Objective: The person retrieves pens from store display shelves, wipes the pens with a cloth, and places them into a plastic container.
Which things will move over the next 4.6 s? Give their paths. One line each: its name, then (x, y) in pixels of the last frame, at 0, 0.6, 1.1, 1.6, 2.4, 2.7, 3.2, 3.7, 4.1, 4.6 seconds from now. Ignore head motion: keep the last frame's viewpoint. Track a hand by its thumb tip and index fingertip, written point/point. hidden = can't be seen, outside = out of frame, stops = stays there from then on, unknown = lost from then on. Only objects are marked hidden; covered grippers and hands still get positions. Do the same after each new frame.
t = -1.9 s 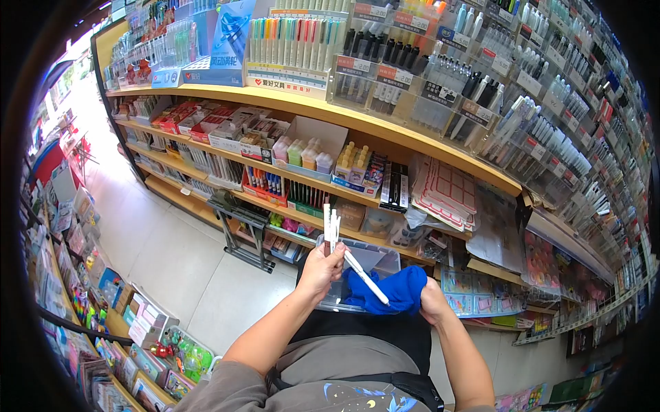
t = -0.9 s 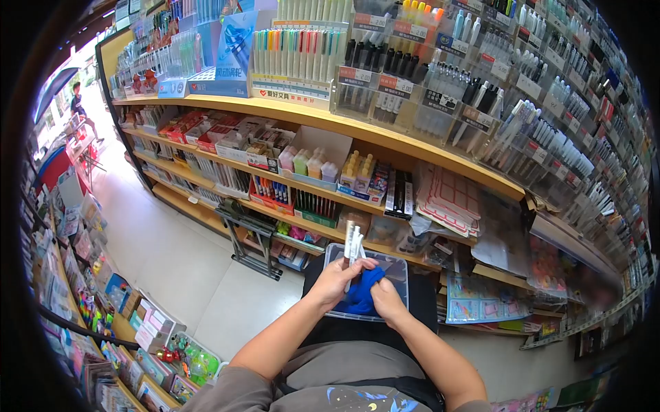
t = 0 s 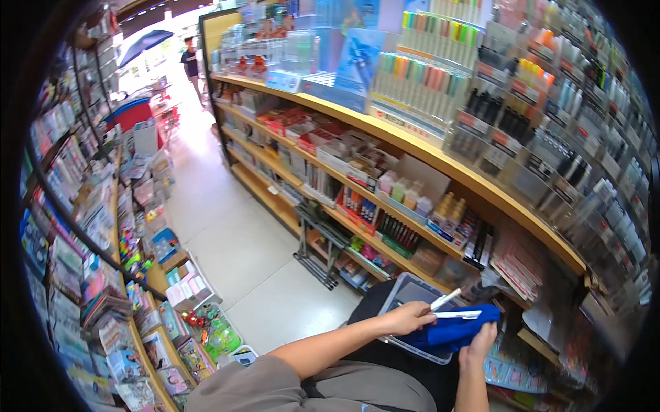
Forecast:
blue cloth: (456, 327) (461, 324) (472, 307) (477, 311) (452, 312) (443, 320) (429, 317) (433, 326) (422, 319) (427, 336)
bunch of white pens: (445, 314) (455, 314) (443, 324) (454, 319) (466, 290) (451, 291) (432, 293) (426, 294) (426, 288) (423, 294)
brown and white pen: (441, 302) (444, 303) (444, 313) (446, 312) (443, 304) (434, 289) (428, 278) (417, 266) (426, 270) (415, 267)
left hand: (436, 318)/(431, 322) (441, 318)/(429, 332) (441, 331)/(427, 342) (443, 330)/(433, 338) (439, 317)/(432, 325) (436, 302)/(434, 312) (434, 295)/(434, 303) (425, 286)/(430, 293) (430, 290)/(432, 298) (424, 283)/(431, 291)
right hand: (487, 314)/(483, 308) (498, 306)/(491, 299) (470, 303)/(477, 299) (493, 294)/(486, 295) (459, 305)/(454, 304) (465, 307)/(460, 307) (431, 321)/(428, 313) (434, 319)/(426, 319) (426, 308)/(419, 300) (436, 330)/(426, 326)

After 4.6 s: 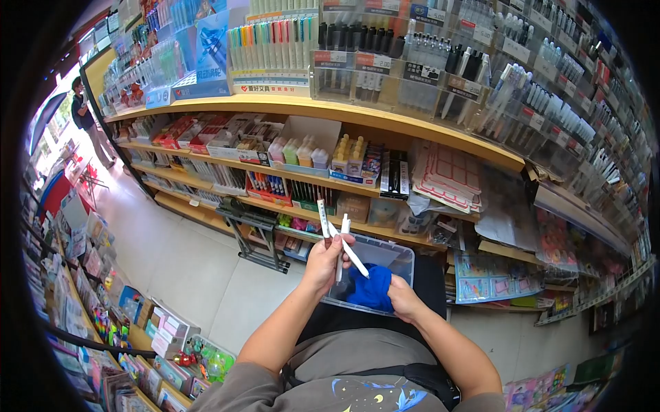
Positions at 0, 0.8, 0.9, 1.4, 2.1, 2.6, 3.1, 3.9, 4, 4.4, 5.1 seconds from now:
blue cloth: (371, 287) (371, 286) (377, 282) (358, 269) (361, 284) (367, 288) (365, 285) (380, 281) (386, 273) (387, 255) (394, 256)
bunch of white pens: (344, 247) (342, 244) (343, 248) (343, 245) (352, 245) (354, 247) (353, 246) (353, 257) (354, 257) (361, 259) (353, 261)
brown and white pen: (324, 224) (318, 218) (322, 222) (332, 222) (347, 226) (342, 225) (342, 225) (344, 231) (351, 232) (372, 255) (389, 244)
left hand: (340, 236)/(352, 241) (333, 230)/(343, 236) (337, 233)/(349, 239) (346, 239)/(357, 243) (357, 245)/(364, 253) (355, 243)/(363, 252) (354, 242)/(362, 250) (356, 247)/(362, 251) (361, 251)/(364, 256) (371, 270)/(368, 271) (369, 258)/(366, 265)
right hand: (377, 277)/(366, 277) (381, 280)/(377, 280) (386, 272)/(379, 274) (357, 259)/(350, 259) (360, 268)/(355, 267) (370, 271)/(364, 277) (370, 274)/(362, 276) (386, 267)/(381, 269) (394, 251)/(390, 251) (396, 225)/(393, 226) (410, 224)/(410, 223)

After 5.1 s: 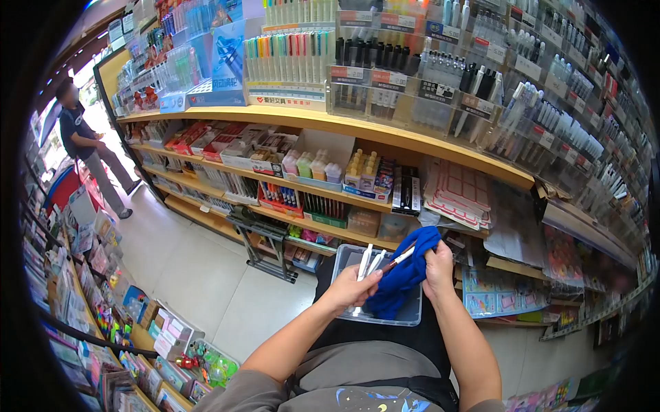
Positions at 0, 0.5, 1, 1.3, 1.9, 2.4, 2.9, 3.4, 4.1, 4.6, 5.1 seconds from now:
blue cloth: (404, 272) (397, 276) (401, 268) (401, 267) (396, 265) (393, 263) (388, 265) (371, 286) (373, 295) (370, 292) (379, 299)
bunch of white pens: (364, 275) (364, 267) (364, 269) (360, 267) (358, 267) (362, 268) (363, 269) (344, 257) stops
brown and white pen: (399, 260) (399, 253) (392, 258) (386, 264) (394, 253) (383, 260) (379, 265) (364, 258) (362, 264) (359, 263) (365, 267)
left hand: (380, 273)/(376, 280) (378, 270)/(379, 281) (377, 273)/(378, 284) (377, 276)/(375, 279) (379, 276)/(373, 274) (380, 278)/(373, 277) (382, 282)/(371, 278) (365, 261)/(362, 260) (355, 255)/(359, 255) stops
right hand: (421, 240)/(420, 240) (411, 245)/(410, 241) (408, 240)/(406, 239) (406, 243)/(405, 244) (416, 235)/(399, 236) (399, 231)/(393, 236) (393, 236)/(386, 241) (373, 272)/(363, 272) (380, 292)/(376, 292) (371, 281)/(361, 283) (386, 292)/(377, 293)

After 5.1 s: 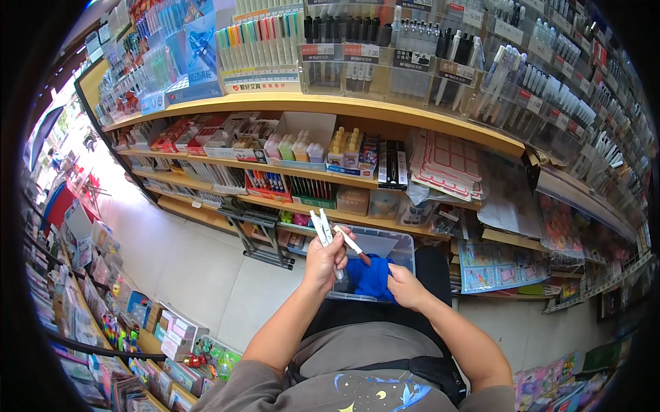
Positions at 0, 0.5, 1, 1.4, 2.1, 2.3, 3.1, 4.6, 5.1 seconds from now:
bunch of white pens: (326, 238) (316, 233) (317, 236) (341, 243) (352, 249) (346, 245) (357, 252) (355, 242) outside
brown and white pen: (353, 246) (349, 245) (351, 245) (356, 245) (374, 241) (393, 199) outside hidden hidden
left hand: (340, 233)/(346, 231) (328, 227)/(334, 225) (332, 227)/(337, 225) (359, 246)/(364, 247) (368, 257)/(376, 254) (363, 252)/(370, 250) (372, 261)/(381, 260) (375, 258)/(375, 261) (382, 267)/(387, 269)
right hand: (377, 270)/(368, 272) (381, 263)/(373, 266) (400, 256)/(401, 249) (358, 237)/(361, 227) (384, 218)/(384, 217) (419, 174)/(420, 165) outside (350, 239)/(358, 233) outside

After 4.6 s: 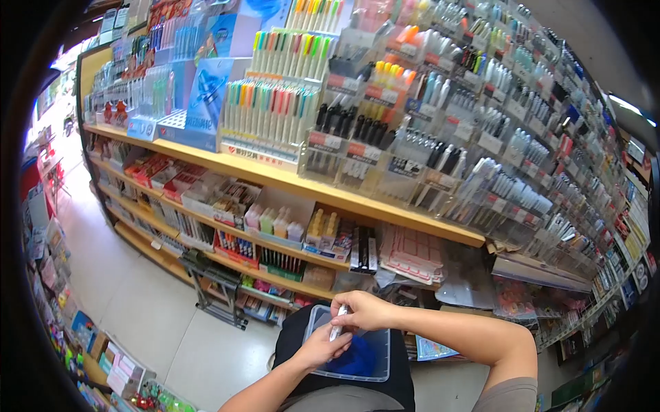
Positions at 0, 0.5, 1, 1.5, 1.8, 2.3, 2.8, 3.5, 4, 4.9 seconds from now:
bunch of white pens: (338, 322) (467, 66) (447, 55) (441, 52) (441, 52) hidden hidden hidden hidden hidden
bunch of yellow and orange highlighters: (389, 82) (389, 82) (389, 82) (389, 82) (389, 82) (389, 82) (389, 82) (385, 75) (394, 64) (391, 68)
right hand: (334, 319)/(340, 314) (496, 59)/(498, 66) (449, 60)/(457, 64) (431, 67)/(443, 72) (444, 64)/(453, 68) (385, 60)/(384, 56) (370, 59)/(380, 60) (364, 44)/(385, 53) (388, 16)/(404, 33) (382, 31)/(392, 38)

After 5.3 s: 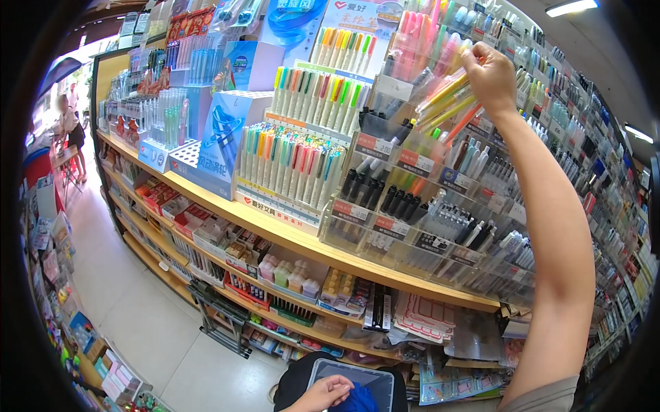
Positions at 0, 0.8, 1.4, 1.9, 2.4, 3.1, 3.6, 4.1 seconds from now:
bunch of yellow and orange highlighters: (450, 102) (365, 382) (347, 397) (352, 386) (346, 385) stops
left hand: (350, 387)/(353, 388) (316, 367)/(332, 359) (354, 406)/(347, 392) (364, 406)/(356, 386) (354, 404)/(349, 387) stops
right hand: (466, 51)/(470, 58) (372, 350)/(378, 354) (350, 385)/(355, 384) (437, 281)/(439, 277) (450, 132)/(447, 128) (418, 117)/(421, 117) (420, 121)/(423, 119) (417, 121)/(421, 123)

